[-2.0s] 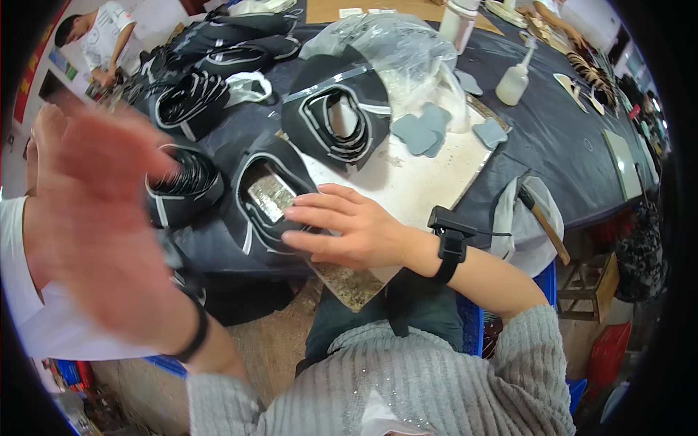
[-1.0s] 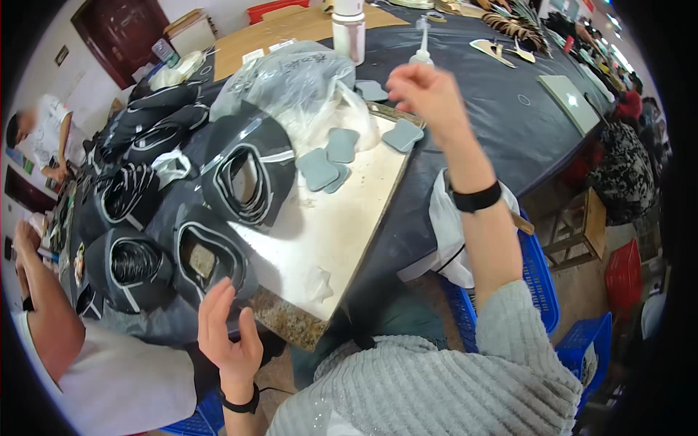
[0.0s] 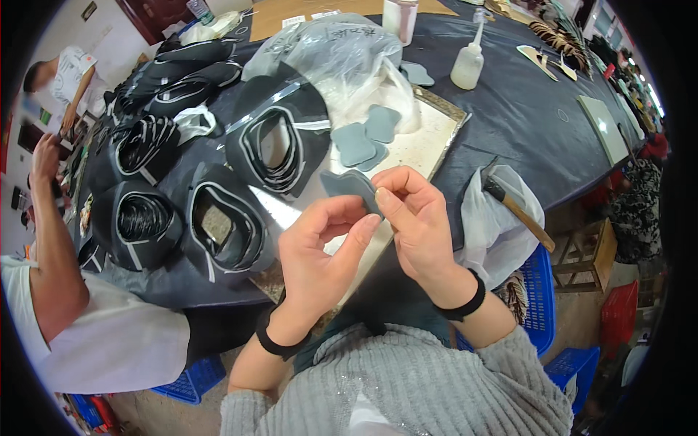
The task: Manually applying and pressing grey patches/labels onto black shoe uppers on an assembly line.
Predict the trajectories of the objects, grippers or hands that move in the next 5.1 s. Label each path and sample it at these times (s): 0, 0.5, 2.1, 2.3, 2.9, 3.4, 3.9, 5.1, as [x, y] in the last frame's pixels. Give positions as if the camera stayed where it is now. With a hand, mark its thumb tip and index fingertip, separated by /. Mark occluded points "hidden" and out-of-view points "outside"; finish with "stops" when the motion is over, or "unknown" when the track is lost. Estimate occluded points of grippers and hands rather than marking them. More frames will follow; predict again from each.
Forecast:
grey adhesive patch: [351, 187] [331, 200] [369, 180] [403, 152] [401, 168] [317, 174] [294, 204] [258, 215]
grey adhesive patch: hidden hidden [296, 223] [325, 227] [375, 207] stops
black shoe upper: [277, 131] [277, 131] [277, 131] [277, 131] [278, 134] [266, 158] [271, 152] [260, 169]
left hand: [368, 223]/[360, 204] [332, 229]/[332, 228] [264, 236]/[267, 235] [308, 231]/[305, 228] [293, 212]/[289, 201] [247, 189]/[248, 178] [270, 237]/[278, 212] [215, 231]/[235, 197]
right hand: [380, 193]/[378, 194] [350, 223]/[352, 222] [394, 165]/[386, 162] [423, 143]/[419, 137] [403, 167]/[398, 160] [321, 163]/[319, 161] [290, 216]/[296, 210] [293, 205]/[312, 221]

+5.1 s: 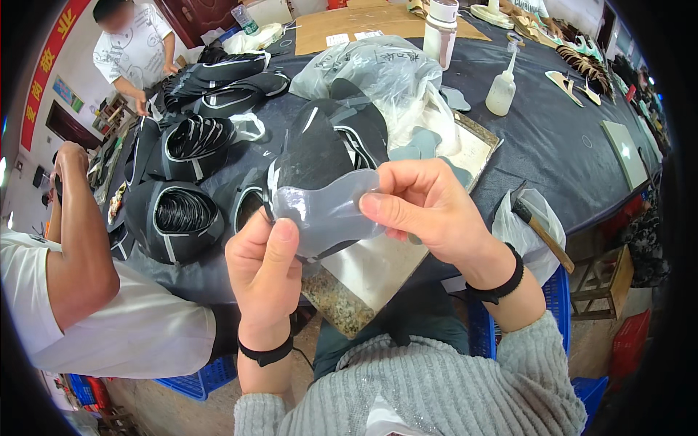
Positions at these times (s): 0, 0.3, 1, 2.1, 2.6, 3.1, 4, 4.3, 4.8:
grey adhesive patch: [329, 211] [327, 229] [364, 211] [336, 194] [264, 219] [329, 227] [410, 275] [387, 260] [360, 256]
black shoe upper: [316, 174] [316, 187] [337, 182] [339, 216] [294, 208] [328, 214] [365, 217] [365, 200] [351, 218]
clear backing film: hidden hidden hidden [345, 190] [526, 144] hidden hidden hidden hidden
left hand: [287, 222]/[306, 193] [283, 234]/[307, 206] [355, 254]/[355, 243] [343, 225]/[344, 219] [286, 258]/[269, 244] [314, 256]/[299, 227] [403, 301]/[415, 274] [392, 285]/[400, 258] [340, 270]/[345, 232]
right hand: [365, 204]/[376, 220] [368, 210]/[378, 227] [378, 183]/[362, 150] [366, 196]/[367, 195] [535, 162]/[521, 158] [485, 265]/[486, 259] [412, 277]/[417, 268] [389, 231]/[403, 206] [393, 252]/[394, 243]

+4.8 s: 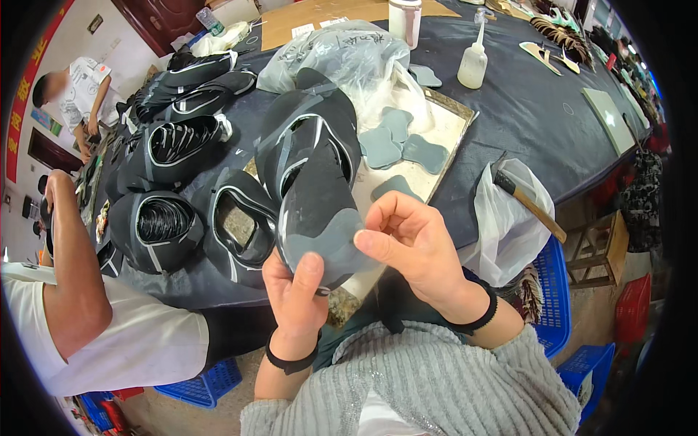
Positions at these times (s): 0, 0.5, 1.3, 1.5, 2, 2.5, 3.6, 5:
grey adhesive patch: [330, 245] [330, 250] [318, 249] [316, 242] [342, 251] [314, 266] [261, 217] hidden
black shoe upper: [318, 207] [313, 211] [298, 218] [298, 212] [327, 207] [303, 211] [172, 223] [160, 225]
left hand: [310, 262]/[314, 222] [311, 263]/[312, 234] [289, 277]/[283, 228] [279, 261]/[283, 214] [317, 253]/[328, 221] [248, 216]/[302, 209] [121, 255]/[122, 225] [162, 273]/[149, 253]
right hand: [364, 238]/[366, 229] [376, 229]/[383, 229] [401, 200]/[386, 198] [353, 255]/[360, 248] [376, 248]/[360, 216] [332, 222]/[309, 244] [246, 153]/[226, 170] [404, 218]/[415, 184]

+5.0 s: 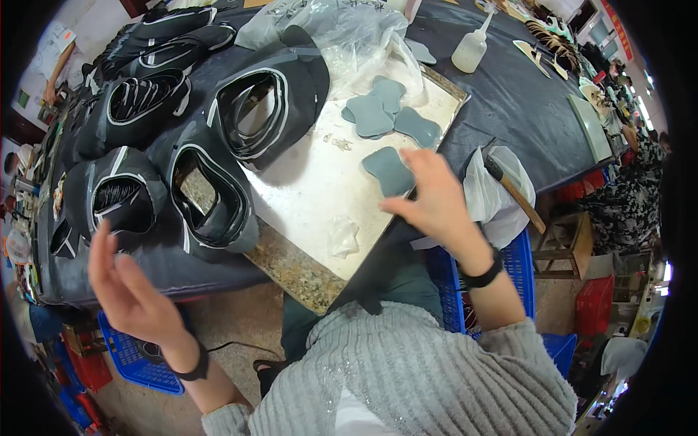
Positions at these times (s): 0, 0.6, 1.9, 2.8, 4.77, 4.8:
grey adhesive patch: [388, 171] [370, 209] [396, 175] [310, 154] stops
black shoe upper: [268, 100] [268, 100] [281, 110] [209, 163] [211, 156] [212, 156]
left hand: [115, 258]/[99, 233] [335, 253]/[333, 243] [329, 164]/[315, 160] [256, 204]/[256, 160] [246, 192]/[250, 156] [248, 194]/[254, 156]
right hand: [391, 192]/[406, 157] [367, 219]/[368, 221] [391, 170]/[392, 162] [292, 159]/[298, 161] [290, 169]/[294, 163] [291, 165]/[296, 164]

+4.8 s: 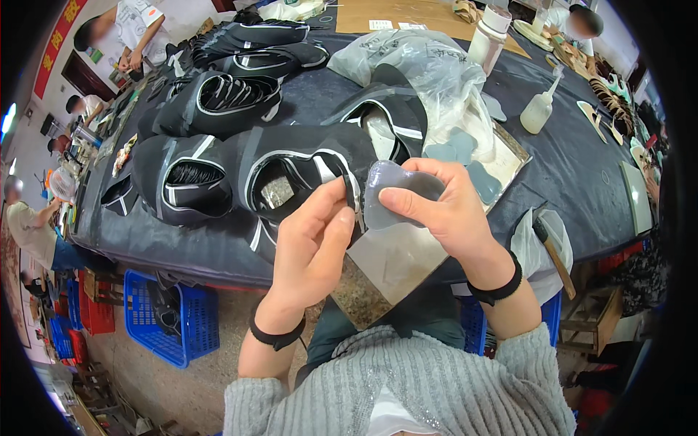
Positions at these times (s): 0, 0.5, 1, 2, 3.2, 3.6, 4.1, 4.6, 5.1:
grey adhesive patch: [398, 192] [393, 203] [387, 204] [364, 177] [360, 166] [378, 168] [369, 169] [359, 166] [360, 177]
black shoe upper: [305, 169] [307, 168] [308, 168] [291, 181] [294, 202] [295, 202] [283, 202] [282, 205] [338, 207]
clear backing film: hidden hidden hidden hidden hidden hidden hidden [368, 170] [517, 165]
grey adhesive patch: hidden hidden hidden hidden [455, 139] [483, 153] stops
left hand: [341, 211]/[352, 181] [345, 217]/[366, 193] [356, 220]/[367, 202] [346, 213]/[351, 180] [342, 192]/[347, 159] [356, 194]/[356, 160] [357, 194]/[358, 164] [359, 184]/[357, 181] [341, 197]/[345, 169]
right hand: [384, 197]/[386, 196] [382, 213]/[389, 209] [376, 213]/[382, 212] [379, 197]/[382, 184] [480, 149]/[477, 144] [429, 187]/[433, 169] [385, 187]/[385, 168] [384, 181]/[389, 178] [554, 204]/[548, 197]

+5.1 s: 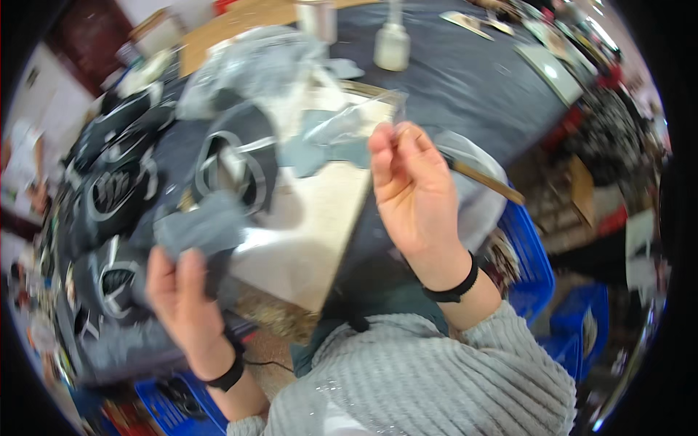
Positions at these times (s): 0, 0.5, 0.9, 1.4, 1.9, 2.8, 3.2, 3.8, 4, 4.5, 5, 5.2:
grey adhesive patch: [202, 226] [226, 224] [240, 258] [263, 282] [267, 276] [232, 287] [247, 290] [255, 305] [270, 315] [215, 293] [221, 306] [222, 301]
black shoe upper: [196, 262] [191, 255] [169, 280] [186, 292] [190, 284] [191, 288] [194, 286] [197, 292] [199, 299] [187, 288] [183, 298] [182, 296]
left hand: [193, 253]/[188, 226] [209, 251]/[207, 222] [232, 282]/[230, 248] [262, 302]/[260, 290] [272, 303]/[266, 294] [219, 305]/[220, 280] [233, 319]/[226, 284] [237, 315]/[231, 281] [237, 324]/[228, 279] [174, 306]/[183, 270] [178, 316]/[183, 273] [178, 307]/[187, 268]
right hand: [423, 135]/[412, 131] [449, 217]/[443, 213] [494, 214]/[497, 219] [263, 292]/[263, 277] [241, 254]/[245, 244] [247, 271]/[256, 269] [255, 273]/[254, 261] [252, 305]/[227, 254] [250, 288]/[232, 257] [249, 278]/[253, 277] [244, 275]/[230, 238] [232, 267]/[239, 279]

